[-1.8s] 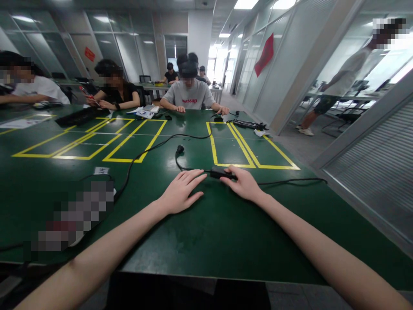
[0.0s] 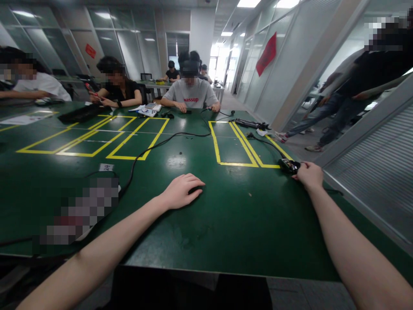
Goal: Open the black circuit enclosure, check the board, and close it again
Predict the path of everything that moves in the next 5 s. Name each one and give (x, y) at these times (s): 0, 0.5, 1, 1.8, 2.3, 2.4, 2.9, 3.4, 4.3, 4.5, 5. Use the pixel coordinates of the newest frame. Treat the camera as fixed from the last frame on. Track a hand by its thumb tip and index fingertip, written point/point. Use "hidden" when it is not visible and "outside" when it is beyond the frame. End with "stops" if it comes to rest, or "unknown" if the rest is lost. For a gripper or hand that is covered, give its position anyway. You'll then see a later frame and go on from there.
circuit board with black power cord: (292, 166) hidden hidden (212, 202) (212, 193) (212, 193) (209, 195) (208, 192) (207, 183) (207, 193) (210, 195)
black enclosure lid: (285, 164) (283, 166) (262, 173) (209, 190) (210, 176) stops
black enclosure base: (288, 171) (290, 170) (258, 184) (206, 206) (211, 197) stops
left hand: (201, 191)/(205, 188) (201, 191)/(205, 189) (201, 191)/(205, 190) (209, 212)/(204, 201) (206, 212)/(210, 190) (202, 205)/(209, 190) (199, 192)/(204, 189) (199, 191)/(200, 189) (195, 183)/(196, 184) (196, 190)/(198, 191) (198, 194)/(200, 196)

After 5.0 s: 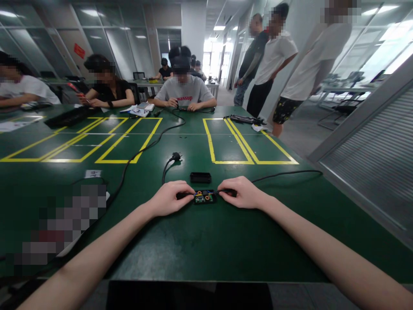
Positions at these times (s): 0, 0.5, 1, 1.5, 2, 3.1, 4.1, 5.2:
black enclosure lid: (201, 177) (201, 177) (201, 177) (201, 177) (201, 177) (201, 177) (200, 184) (201, 192)
left hand: (193, 196)/(195, 198) (193, 194)/(195, 199) (193, 194)/(193, 197) (189, 190)/(193, 192) (189, 191)/(193, 192) (190, 188)/(194, 190) (195, 181)/(194, 179) (198, 192)/(201, 186)
right hand: (219, 194)/(217, 196) (214, 194)/(216, 200) (214, 193)/(216, 197) (216, 192)/(214, 193) (216, 191)/(216, 194) (215, 191)/(213, 193) (214, 183)/(211, 176) (210, 196)/(204, 188)

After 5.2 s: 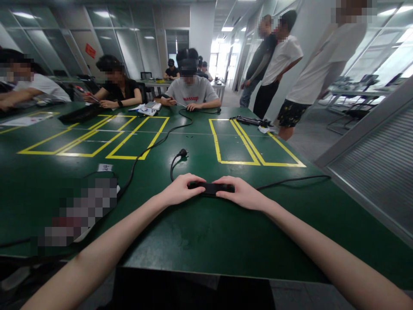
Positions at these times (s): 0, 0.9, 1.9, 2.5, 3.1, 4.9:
circuit board with black power cord: (210, 191) (213, 189) (216, 196) (277, 150) (273, 159) (273, 161)
black enclosure lid: (210, 188) (213, 186) (216, 193) (277, 148) (271, 157) (267, 161)
black enclosure base: (210, 194) (213, 192) (215, 198) (275, 153) (271, 162) (268, 166)
left hand: (204, 189)/(207, 185) (206, 195)/(216, 178) (211, 200)/(211, 190) (207, 195)/(211, 190) (204, 193)/(208, 191) (203, 195)/(207, 196)
right hand: (216, 194)/(210, 186) (214, 179)/(215, 182) (214, 201)/(213, 192) (270, 150)/(275, 147) (268, 159)/(272, 154) (271, 159)/(274, 159)

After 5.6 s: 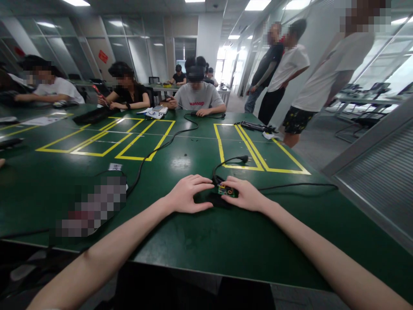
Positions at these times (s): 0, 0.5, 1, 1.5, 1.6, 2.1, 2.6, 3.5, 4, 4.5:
circuit board with black power cord: (226, 189) (217, 196) (216, 197) (214, 193) (216, 194) (213, 187) (216, 198) (213, 193) stops
black enclosure lid: (219, 182) (213, 190) (212, 182) stops
black enclosure base: (218, 201) (219, 207) (219, 207) (219, 207) (219, 207) (219, 207) (219, 207) (215, 192) (215, 194) (214, 197)
left hand: (213, 204)/(216, 189) (211, 217)/(219, 183) (211, 210)/(215, 192) (202, 195)/(205, 192) (202, 195)/(204, 192) (202, 188)/(203, 188) (203, 195)/(204, 196) (201, 192)/(205, 192) (199, 194)/(201, 198) (205, 204)/(207, 184)
right hand: (222, 197)/(219, 189) (216, 205)/(211, 190) (213, 202)/(209, 192) (217, 202)/(209, 189) (218, 202)/(210, 189) (219, 194)/(216, 181) (231, 196)/(229, 200) (225, 199)/(225, 196) (225, 197)/(226, 201) (220, 192)/(214, 183)

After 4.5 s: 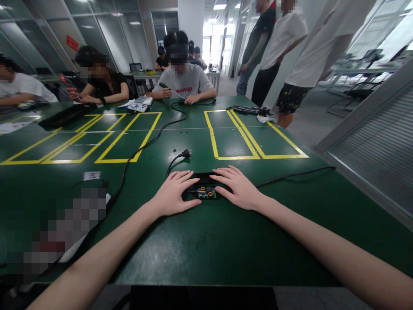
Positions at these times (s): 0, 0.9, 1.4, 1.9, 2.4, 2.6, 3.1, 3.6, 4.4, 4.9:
circuit board with black power cord: (206, 192) (206, 192) (206, 192) (208, 196) (208, 194) (208, 193) (206, 195) (208, 194) (213, 195) (212, 199)
black enclosure lid: (205, 178) (208, 181) (208, 180) (208, 189) (208, 191) (208, 190) (206, 192) (208, 191) (212, 192) (212, 196)
left hand: (199, 203)/(200, 180) (199, 202)/(203, 175) (199, 203)/(202, 174) (199, 200)/(200, 188) (201, 197)/(199, 193) (202, 197)/(204, 187) (207, 201)/(207, 187) (202, 191)/(204, 189) (208, 200)/(212, 188) (210, 204)/(210, 195)
right hand: (214, 188)/(208, 179) (218, 186)/(212, 175) (217, 186)/(212, 175) (218, 192)/(214, 188) (216, 200)/(209, 189) (214, 197)/(209, 189) (214, 200)/(207, 197) (211, 196)/(208, 187) (214, 187)/(212, 189) (216, 207)/(213, 197)

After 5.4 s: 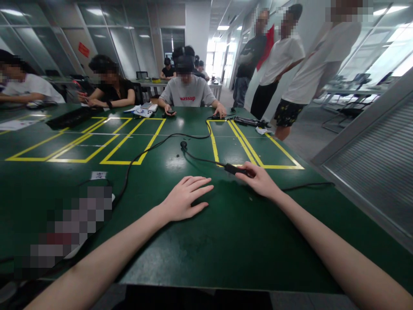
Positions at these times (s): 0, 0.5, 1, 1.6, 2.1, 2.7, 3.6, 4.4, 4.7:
circuit board with black power cord: (235, 171) (285, 152) (273, 161) (277, 162) (280, 160) (273, 161) (270, 161) (211, 215) (216, 204)
black enclosure lid: (235, 169) (285, 151) (271, 158) (271, 163) (268, 161) (268, 161) (263, 159) (200, 208) (205, 199)
black enclosure base: (234, 172) (284, 154) (271, 164) (275, 168) (273, 165) (273, 165) (263, 165) (209, 228) (209, 228)
left hand: (207, 204)/(215, 188) (205, 201)/(213, 194) (204, 201)/(211, 195) (204, 202)/(210, 196) (204, 203)/(209, 197) (204, 203)/(209, 199) (203, 204)/(208, 200) (211, 228)/(203, 210) (211, 224)/(205, 202)
right hand: (235, 174)/(238, 174) (280, 153)/(285, 155) (267, 163)/(273, 162) (283, 158)/(283, 157) (271, 159)/(281, 152) (266, 163)/(270, 164) (262, 166)/(267, 163) (209, 226)/(202, 215) (223, 206)/(217, 197)

